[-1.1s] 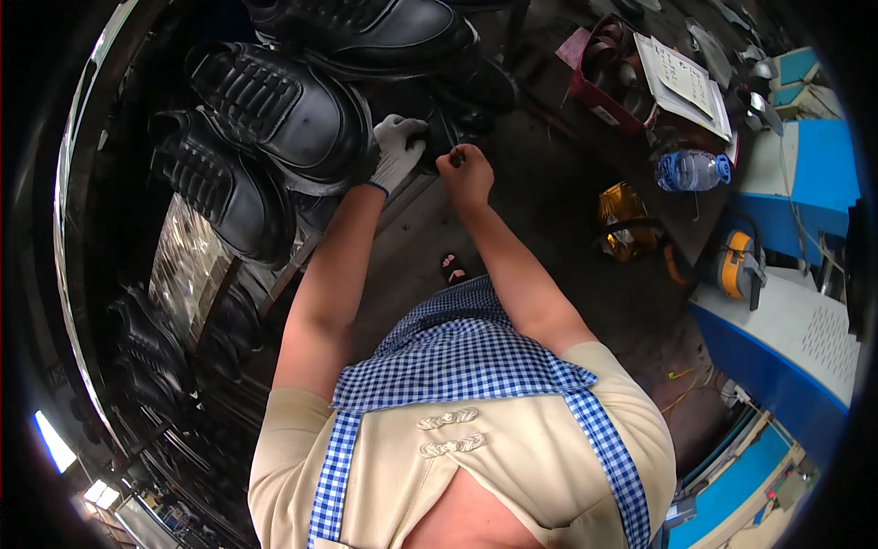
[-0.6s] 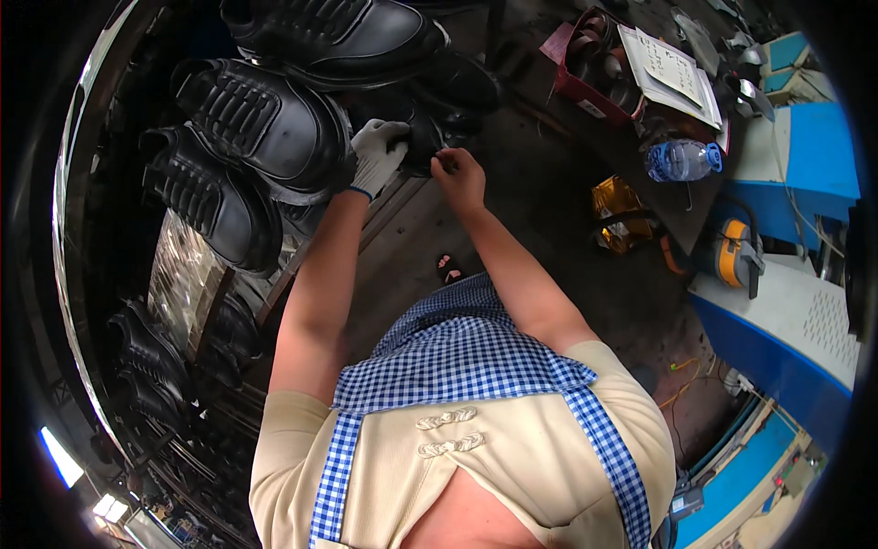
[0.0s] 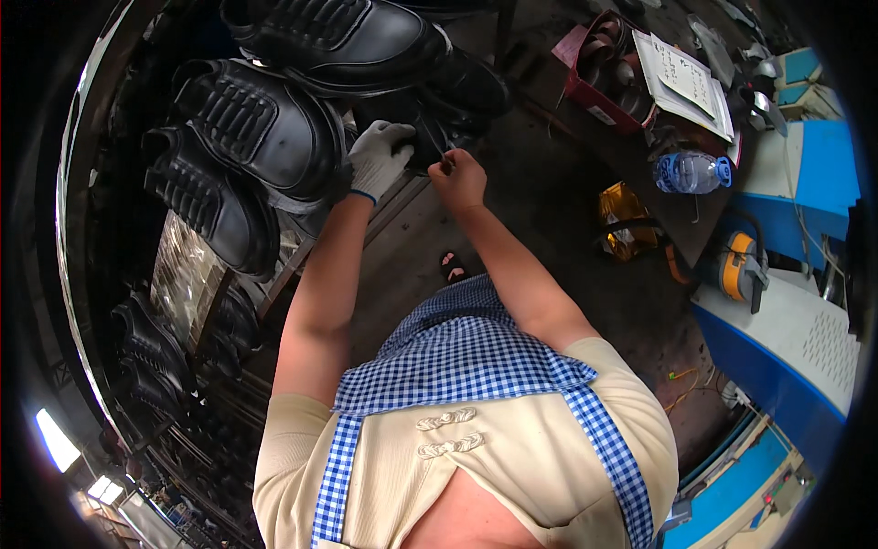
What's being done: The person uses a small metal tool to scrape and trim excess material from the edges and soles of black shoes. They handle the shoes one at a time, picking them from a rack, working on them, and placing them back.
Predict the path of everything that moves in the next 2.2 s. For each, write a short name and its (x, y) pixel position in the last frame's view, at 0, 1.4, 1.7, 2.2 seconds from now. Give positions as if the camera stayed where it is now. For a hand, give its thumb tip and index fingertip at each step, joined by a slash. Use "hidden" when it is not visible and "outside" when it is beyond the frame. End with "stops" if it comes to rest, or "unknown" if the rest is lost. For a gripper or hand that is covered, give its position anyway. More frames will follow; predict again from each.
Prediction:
black shoe: (405, 121) (493, 130) (537, 195) (495, 252)
small metal trimming tool: (439, 148) (613, 159) (599, 182) (529, 240)
left hand: (408, 147)/(410, 130) (479, 132)/(461, 122) (507, 230)/(514, 183) (504, 260)/(489, 243)
right hand: (436, 166)/(447, 159) (595, 176)/(590, 170) (586, 231)/(596, 170) (535, 262)/(550, 229)

